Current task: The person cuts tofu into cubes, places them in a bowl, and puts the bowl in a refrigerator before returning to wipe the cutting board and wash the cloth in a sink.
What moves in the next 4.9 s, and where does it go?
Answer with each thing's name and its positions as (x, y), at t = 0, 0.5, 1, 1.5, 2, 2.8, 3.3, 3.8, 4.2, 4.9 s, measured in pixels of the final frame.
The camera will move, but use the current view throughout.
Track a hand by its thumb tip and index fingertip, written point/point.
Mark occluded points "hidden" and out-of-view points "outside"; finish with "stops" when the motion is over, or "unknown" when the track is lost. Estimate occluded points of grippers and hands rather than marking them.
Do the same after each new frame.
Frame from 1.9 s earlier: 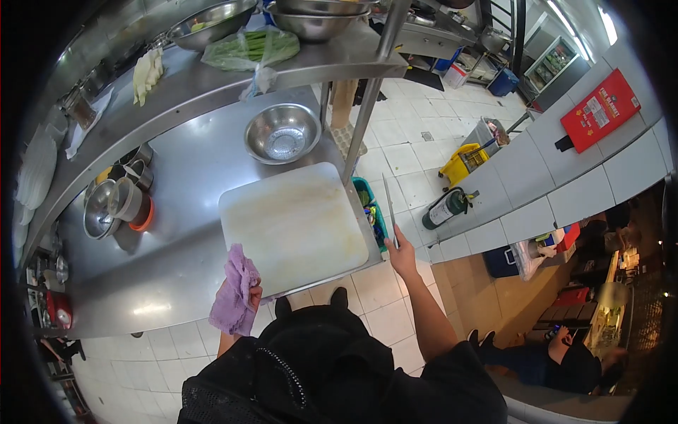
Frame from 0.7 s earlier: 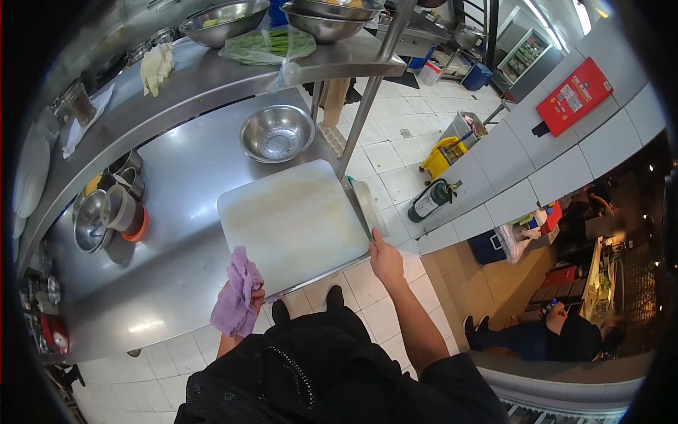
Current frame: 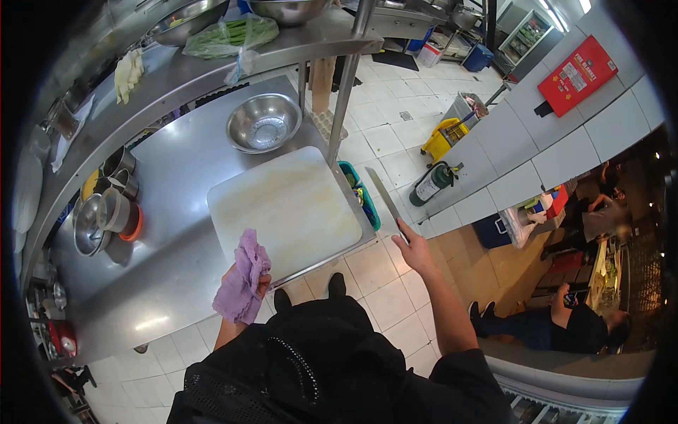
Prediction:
purple cloth: (242, 280) (258, 278) (272, 286) (279, 283) (279, 283) (267, 284) (278, 275) (282, 276) (273, 284) (313, 200)
steel cleaver: (388, 201) (411, 172) (341, 236) (368, 222) (366, 247) (386, 229) (362, 254) (338, 242) (332, 229) (399, 190)
left hand: (239, 257)/(251, 252) (251, 259)/(261, 250) (263, 268)/(272, 259) (272, 263)/(280, 254) (271, 264)/(281, 255) (261, 263)/(272, 254) (272, 255)/(281, 247) (273, 256)/(285, 247) (266, 258)/(277, 247) (319, 210)/(316, 200)
right hand: (396, 237)/(399, 220) (404, 207)/(407, 195) (375, 271)/(369, 251) (396, 252)/(390, 234) (391, 273)/(387, 255) (404, 261)/(397, 245) (397, 271)/(390, 256) (374, 259)/(364, 244) (367, 248)/(358, 231) (412, 212)/(410, 202)

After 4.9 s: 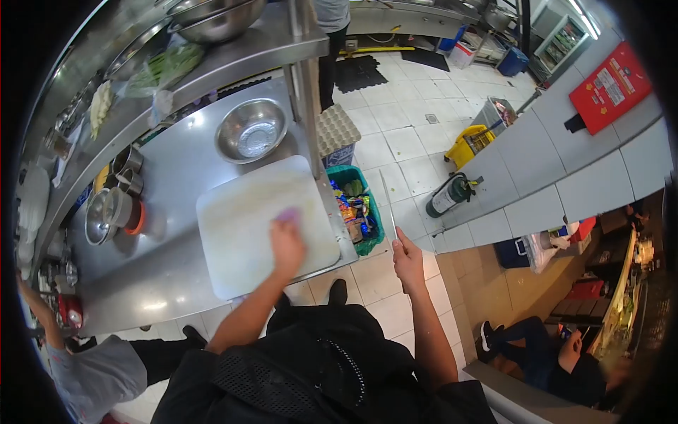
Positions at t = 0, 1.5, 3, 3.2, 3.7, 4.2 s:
purple cloth: (288, 217) (263, 281) (352, 235) (348, 253) (334, 195) (336, 206)
steel cleaver: (390, 210) (255, 252) (251, 242) stops
left hand: (293, 229)/(292, 217) (245, 273)/(248, 250) (221, 282)/(219, 249) (216, 275)/(216, 256) (217, 273)/(215, 262) (234, 276)/(229, 266)
right hand: (394, 240)/(397, 227) (295, 281)/(294, 287) (348, 245)/(356, 231) (348, 254)/(359, 242) (335, 200)/(351, 184) (336, 218)/(344, 195)

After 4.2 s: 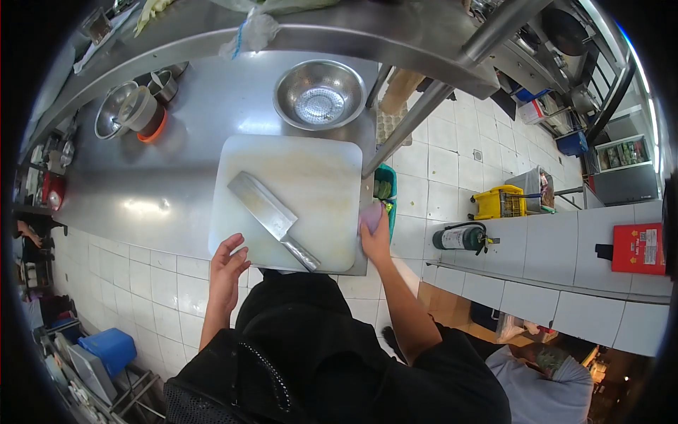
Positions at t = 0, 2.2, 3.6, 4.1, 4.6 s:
purple cloth: (370, 216) (158, 346) outside outside outside
left hand: (242, 254)/(239, 236) outside outside outside outside
right hand: (364, 228)/(383, 210) (149, 344)/(153, 342) outside outside outside

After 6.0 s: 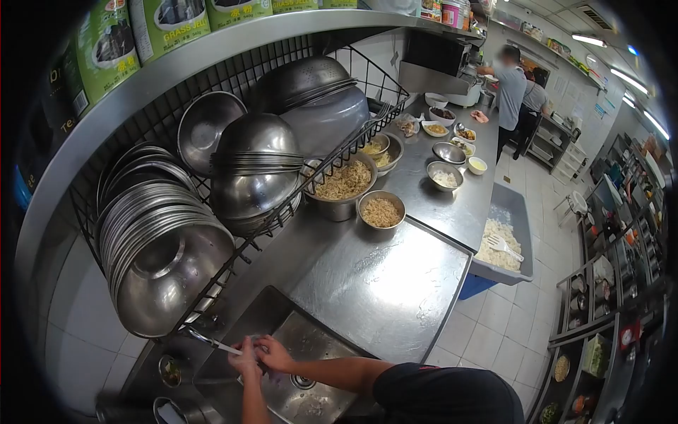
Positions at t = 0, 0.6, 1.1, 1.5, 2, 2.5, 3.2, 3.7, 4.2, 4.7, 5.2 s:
purple cloth: (260, 357) (255, 360) (264, 351) (265, 359) (267, 367) (259, 360) (242, 355) (266, 363) (260, 365) (252, 346) (251, 360)
left hand: (247, 337)/(241, 341) (243, 345)/(238, 345) (247, 341)/(247, 341) (234, 355)/(241, 351) (235, 355)/(246, 354) (244, 353)/(248, 351) (210, 358)/(221, 350) (244, 353)/(256, 349) (239, 363)/(256, 363) (226, 343)/(235, 335) (247, 348)/(255, 341)
right hand: (258, 349)/(255, 342) (244, 345)/(245, 340) (269, 346)/(266, 347) (226, 378)/(232, 374) (233, 355)/(242, 357) (247, 344)/(243, 342) (248, 321)/(247, 330) (232, 343)/(241, 347) (241, 351)/(242, 355) (247, 317)/(242, 332) (239, 343)/(245, 343)

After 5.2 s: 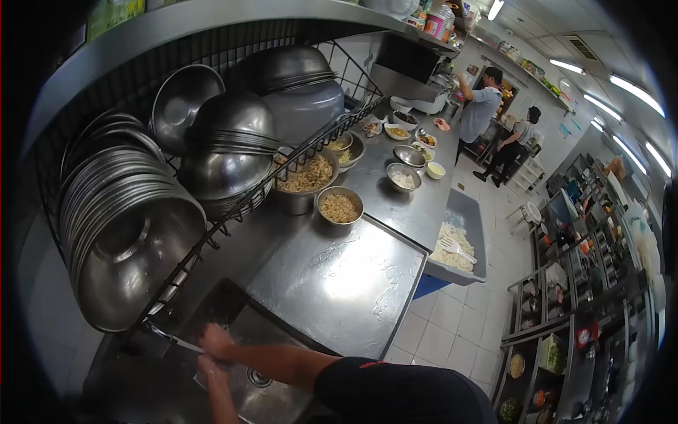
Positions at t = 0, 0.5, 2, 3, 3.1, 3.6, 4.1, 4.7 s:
purple cloth: (209, 356) (209, 371) outside hidden hidden hidden (134, 422) (203, 408)
left hand: (204, 344)/(211, 336) (190, 361)/(195, 360) (137, 423)/(132, 417) (205, 258)/(207, 258) (215, 250)/(217, 250) (156, 319)/(156, 318) (134, 420)/(119, 409) (200, 409)/(182, 396)
right hand: (196, 339)/(202, 338) (226, 334)/(226, 328) (275, 338)/(274, 335) (288, 338)/(282, 331) (286, 339)/(280, 331) (286, 339)/(284, 334) (275, 336)/(276, 334) (224, 377)/(221, 383)

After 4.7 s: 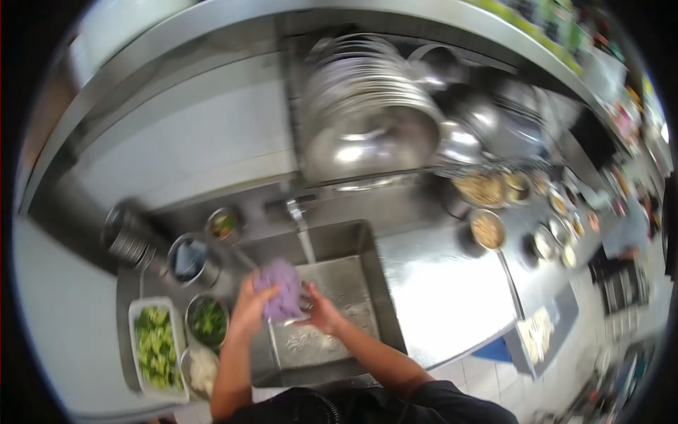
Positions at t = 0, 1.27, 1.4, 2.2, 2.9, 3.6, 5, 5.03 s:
purple cloth: (280, 289) (314, 282) (316, 282) (316, 284) (328, 271) (311, 287) (331, 270) (330, 270)
left hand: (279, 287)/(269, 269) (315, 281)/(333, 285) (304, 276)/(321, 276) (309, 262)/(319, 266) (321, 262)/(324, 253) (305, 267)/(316, 269) (323, 267)/(326, 261) (319, 265)/(323, 258)
right hand: (310, 285)/(299, 289) (313, 277)/(316, 288) (304, 272)/(308, 284) (313, 258)/(321, 270) (336, 257)/(326, 263) (307, 267)/(315, 276) (342, 252)/(331, 262) (341, 250)/(329, 260)

